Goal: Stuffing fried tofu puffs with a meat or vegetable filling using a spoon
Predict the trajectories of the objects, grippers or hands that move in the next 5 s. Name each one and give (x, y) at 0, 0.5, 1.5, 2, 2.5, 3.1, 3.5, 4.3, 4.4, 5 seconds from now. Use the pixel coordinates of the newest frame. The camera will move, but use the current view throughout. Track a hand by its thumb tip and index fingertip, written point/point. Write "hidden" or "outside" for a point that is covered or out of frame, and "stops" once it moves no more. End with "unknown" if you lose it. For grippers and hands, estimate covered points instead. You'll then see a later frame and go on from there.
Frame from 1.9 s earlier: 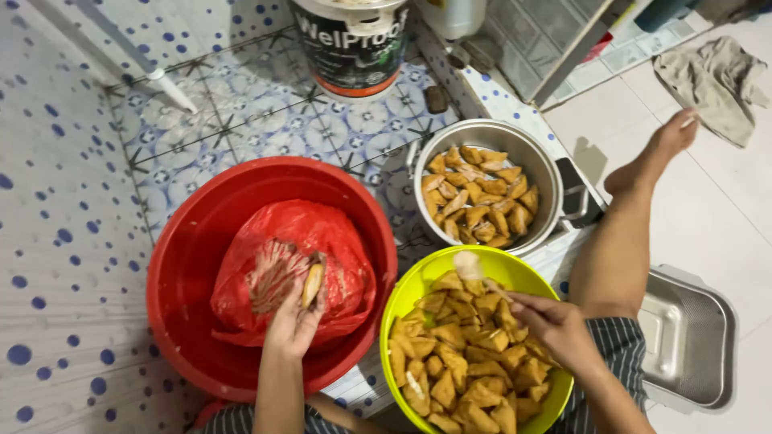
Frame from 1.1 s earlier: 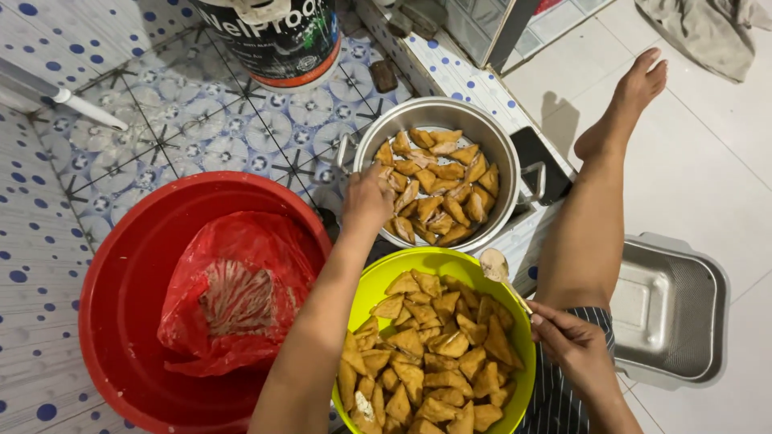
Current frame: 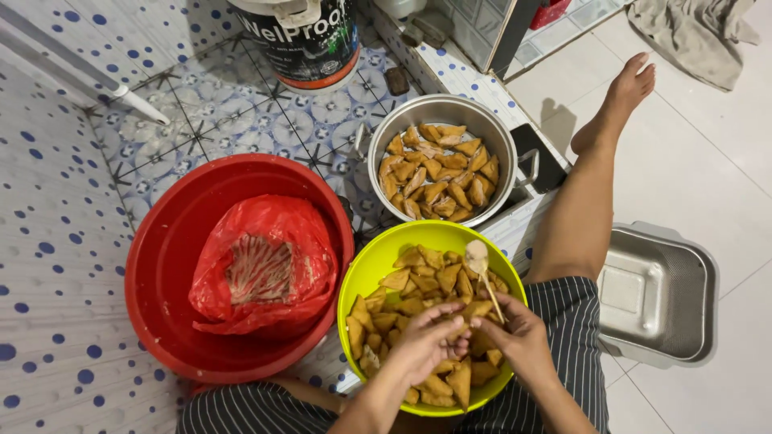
metal spoon: (486, 280) (473, 295) (488, 371) (479, 366) (477, 369) (466, 364) (422, 339) (270, 256) (278, 251) (294, 246)
fried tofu puff: (475, 311) (462, 341) (462, 374) (454, 369) (450, 367) (407, 344) (330, 319) (214, 281) stops
left hand: (460, 324)/(464, 310) (453, 344)/(463, 344) (460, 377)/(457, 365) (447, 373)/(444, 369) (437, 368)/(438, 364) (398, 353)/(395, 338) (321, 327)/(320, 321) (208, 285)/(207, 282) stops
right hand: (474, 324)/(481, 293) (471, 343)/(467, 318) (509, 420)/(502, 388) (504, 413)/(497, 382) (521, 413)/(502, 383) (503, 407)/(491, 378) (460, 365)/(443, 345) (292, 256)/(291, 251) (298, 249)/(297, 245) (315, 251)/(318, 249)

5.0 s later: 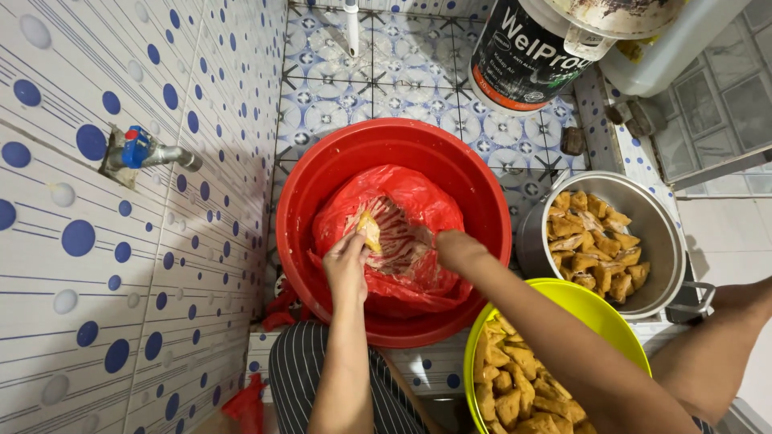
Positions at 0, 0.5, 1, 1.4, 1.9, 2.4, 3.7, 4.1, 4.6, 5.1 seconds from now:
metal spoon: (425, 237) (429, 229) (410, 245) (404, 248) (417, 260) (449, 269) (438, 275) (465, 281) (473, 290) (563, 324)
fried tofu puff: (369, 233) (377, 231) (383, 232) (378, 235) (377, 239) (405, 244) (412, 255) (398, 248) (435, 283) (423, 256)
left hand: (365, 234)/(360, 228) (373, 232)/(370, 229) (376, 234)/(375, 234) (367, 236)/(369, 236) (366, 239)/(371, 239) (396, 244)/(396, 238) (402, 257)/(408, 249) (389, 252)/(393, 242) (429, 281)/(430, 267) (418, 261)/(420, 254)
right hand: (444, 254)/(443, 252) (453, 248)/(445, 239) (425, 274)/(418, 259) (438, 287)/(422, 268) (457, 299)/(437, 277) (480, 296)/(469, 280) (476, 323)/(459, 289) (500, 331)/(484, 293) (500, 322)/(486, 300) (586, 367)/(581, 343)

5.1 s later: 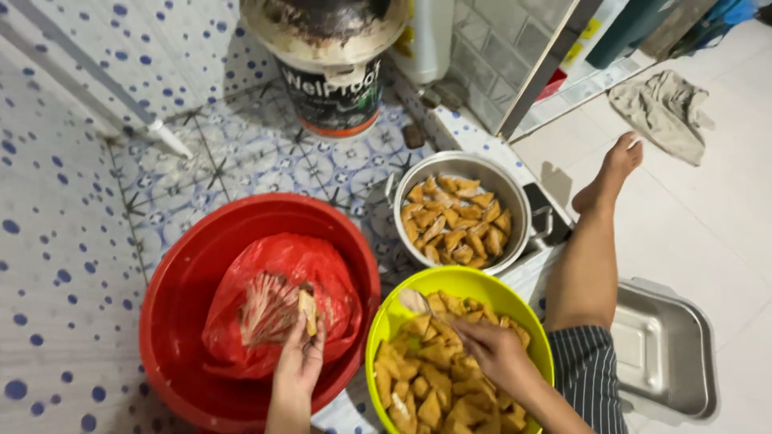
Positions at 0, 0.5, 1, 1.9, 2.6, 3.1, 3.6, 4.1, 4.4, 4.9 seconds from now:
metal spoon: (429, 312) (511, 318) (562, 316) (533, 339) (509, 342) (494, 337) (516, 350) stops
fried tofu puff: (308, 311) (449, 226) (469, 187) hidden hidden hidden hidden hidden hidden hidden
fried tofu puff: hidden hidden hidden hidden (467, 368) (481, 375) (503, 392) (488, 405) (495, 409) (497, 410)
left hand: (302, 319)/(307, 310) (448, 216)/(445, 216) (471, 189)/(469, 181) (482, 396)/(479, 386) (462, 364)/(459, 349) (456, 374)/(469, 365) (495, 399)/(475, 367) (485, 411)/(489, 380) (501, 417)/(499, 385) (492, 417)/(491, 385)
right hand: (463, 340)/(449, 321) (537, 348)/(532, 334) (612, 256)/(602, 247) (651, 144)/(649, 147) (654, 146)/(654, 151) (483, 382)/(486, 361) (504, 396)/(507, 369) (500, 403)/(503, 376) (505, 407)/(507, 375) (515, 406)/(513, 373)

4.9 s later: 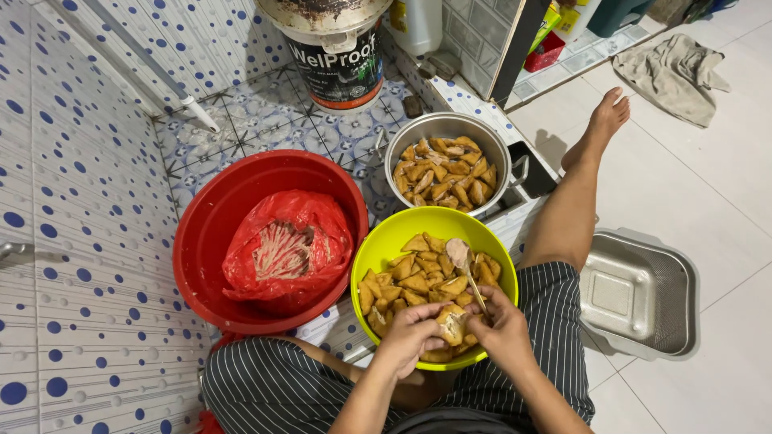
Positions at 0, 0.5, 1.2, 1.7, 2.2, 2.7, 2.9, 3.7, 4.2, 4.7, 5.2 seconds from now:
metal spoon: (468, 275) (460, 302) (455, 323) (459, 329) (461, 299) (393, 298) (369, 287) (309, 240) (307, 243) (295, 241) (293, 251)
fried tofu puff: (451, 324) (440, 308) (433, 316) (431, 320) (389, 292) (364, 291) (347, 285) (265, 257) (264, 257) (274, 255) (273, 252)
left hand: (444, 328)/(449, 305) (436, 312)/(438, 301) (428, 326)/(436, 310) (420, 328)/(429, 307) (384, 297)/(382, 275) (360, 292)/(360, 273) (341, 288)/(342, 267) (263, 258)/(250, 257) (263, 257)/(250, 256) (271, 255)/(266, 250) (266, 256)/(270, 252)
right hand: (467, 320)/(468, 294) (480, 338)/(472, 314) (490, 352)/(472, 329) (503, 359)/(480, 333) (491, 332)/(480, 308) (424, 312)/(409, 303) (395, 291)/(384, 287) (327, 244)/(330, 250) (324, 254)/(327, 254) (314, 245)/(313, 241) (328, 267)/(307, 255)

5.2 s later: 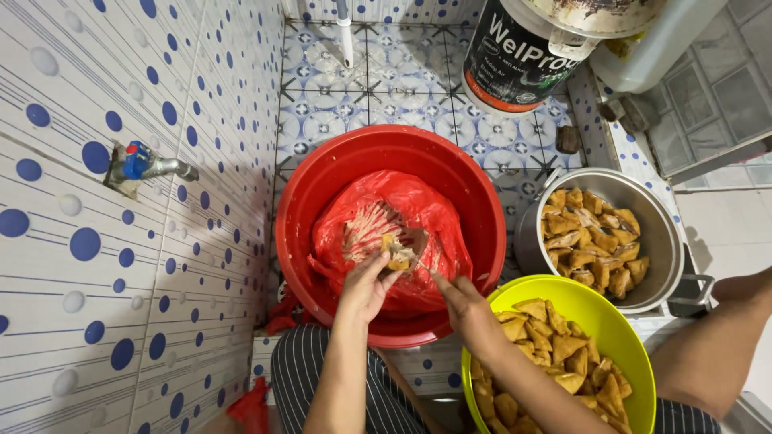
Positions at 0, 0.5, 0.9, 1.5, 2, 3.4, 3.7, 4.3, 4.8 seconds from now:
metal spoon: (417, 263) (417, 269) (448, 267) (444, 278) (448, 290) (616, 362) (606, 372) (633, 368) (642, 392)
fried tofu puff: (394, 252) (387, 255) (399, 252) (419, 270) (422, 273) (562, 232) (599, 197) hidden hidden
left hand: (387, 255)/(390, 249) (378, 257)/(381, 251) (390, 254)/(390, 239) (414, 271)/(413, 259) (415, 271)/(415, 256) (579, 234)/(550, 221) (609, 205)/(579, 193) (544, 317)/(547, 317) (577, 391)/(562, 374)
right hand: (449, 299)/(434, 277) (470, 309)/(442, 279) (477, 291)/(466, 276) (470, 299)/(458, 285) (481, 313)/(463, 298) (639, 404)/(624, 380) (628, 411)/(614, 389) (650, 404)/(627, 387) (647, 429)/(635, 417)

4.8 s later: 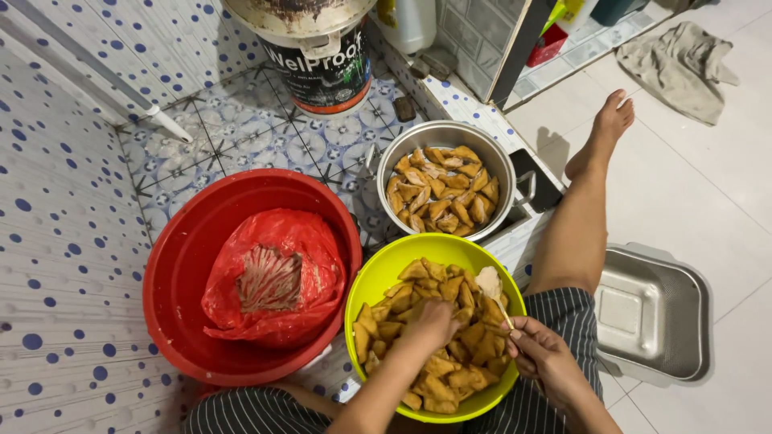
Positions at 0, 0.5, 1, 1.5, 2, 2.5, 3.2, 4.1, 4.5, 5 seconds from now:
metal spoon: (498, 303) (503, 311) (469, 331) (457, 341) (457, 343) (461, 358) (457, 356) (435, 364) (398, 339) (315, 293)
fried tofu puff: hidden (462, 332) (463, 369) (453, 386) (447, 385) (439, 364) (435, 361) (399, 342) (347, 330) (242, 299)
left hand: (461, 328)/(451, 318) (466, 340)/(456, 325) (465, 389)/(458, 364) (447, 386)/(453, 373) (440, 395)/(443, 372) (435, 369)/(438, 357) (426, 368)/(427, 351) (402, 363)/(390, 323) (346, 340)/(336, 313) (241, 305)/(235, 295)
right hand: (511, 332)/(502, 327) (485, 347)/(493, 340) (468, 372)/(465, 359) (471, 387)/(459, 361) (468, 385)/(458, 361) (484, 398)/(479, 370) (492, 390)/(475, 363) (470, 391)/(449, 371) (436, 354)/(414, 346) (351, 301)/(323, 295)

